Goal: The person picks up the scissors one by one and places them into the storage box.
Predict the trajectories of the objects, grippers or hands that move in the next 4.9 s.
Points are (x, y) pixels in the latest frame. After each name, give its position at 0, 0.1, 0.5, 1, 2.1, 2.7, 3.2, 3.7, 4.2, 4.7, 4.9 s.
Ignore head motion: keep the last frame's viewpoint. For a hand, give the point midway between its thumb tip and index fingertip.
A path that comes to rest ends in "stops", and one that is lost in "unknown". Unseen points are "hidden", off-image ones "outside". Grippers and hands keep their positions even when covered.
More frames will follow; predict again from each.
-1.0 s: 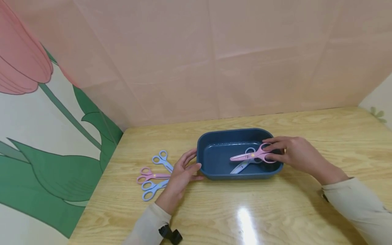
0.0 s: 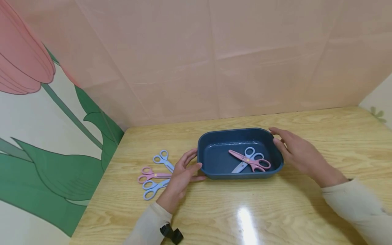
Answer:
light blue scissors: (157, 187) (157, 187) (157, 187) (157, 187) (157, 187) (157, 187) (157, 187) (161, 186) (163, 186) (167, 185) (169, 185)
left hand: (207, 156) (207, 157) (207, 157) (207, 157) (193, 151) (174, 160) (166, 182) (158, 193) (160, 193) (164, 191) (166, 191)

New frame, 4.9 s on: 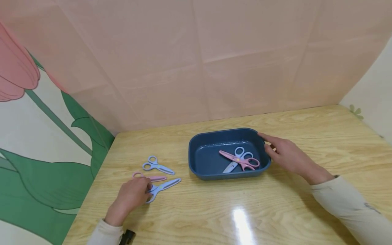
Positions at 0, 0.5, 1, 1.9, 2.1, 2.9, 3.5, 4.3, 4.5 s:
light blue scissors: (160, 188) (165, 187) (171, 186) (175, 185) (176, 184) (175, 182) (175, 178) stops
left hand: (158, 194) (162, 193) (169, 193) (174, 191) (174, 191) (173, 187) (173, 179) stops

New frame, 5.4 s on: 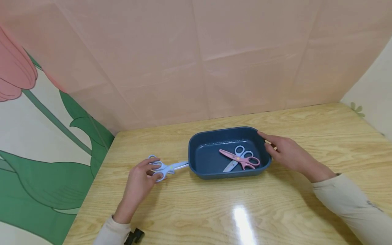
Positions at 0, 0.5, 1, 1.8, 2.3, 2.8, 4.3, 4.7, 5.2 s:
light blue scissors: (169, 168) (166, 164) (164, 159) (178, 159) (184, 159) (188, 159) (204, 154) (204, 157) (210, 159)
left hand: (169, 170) (165, 165) (163, 161) (178, 159) (183, 159) (188, 159) (203, 155) (205, 156) (209, 158)

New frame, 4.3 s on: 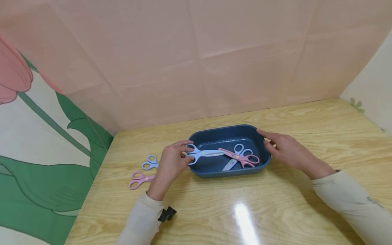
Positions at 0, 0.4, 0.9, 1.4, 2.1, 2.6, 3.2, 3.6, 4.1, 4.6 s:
light blue scissors: (203, 153) (203, 156) (210, 158) (212, 158) (213, 159) stops
left hand: (202, 155) (204, 156) (209, 158) (211, 158) (210, 160) (201, 153) (178, 158) (157, 163) (144, 180) (144, 181)

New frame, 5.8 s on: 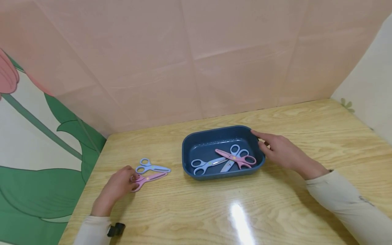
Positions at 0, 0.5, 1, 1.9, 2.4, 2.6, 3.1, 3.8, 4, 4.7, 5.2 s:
pink scissors: (148, 179) (152, 180) (159, 181) (169, 174) (171, 173) (170, 173) (170, 174) (170, 172) (168, 169) (165, 161) (162, 160)
left hand: (145, 183) (149, 184) (156, 184) (164, 175) (167, 175) (167, 174) (167, 173) (167, 172) (165, 169) (161, 162) (158, 161)

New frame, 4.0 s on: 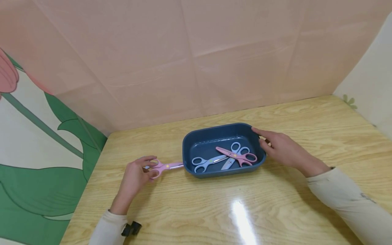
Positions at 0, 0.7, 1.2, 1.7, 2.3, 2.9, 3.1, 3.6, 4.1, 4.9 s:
pink scissors: (167, 167) (163, 159) (160, 157) (159, 154) (164, 154) (166, 155) (168, 154) (171, 153) stops
left hand: (166, 167) (161, 160) (158, 160) (157, 157) (161, 157) (164, 157) (165, 157) (169, 154) stops

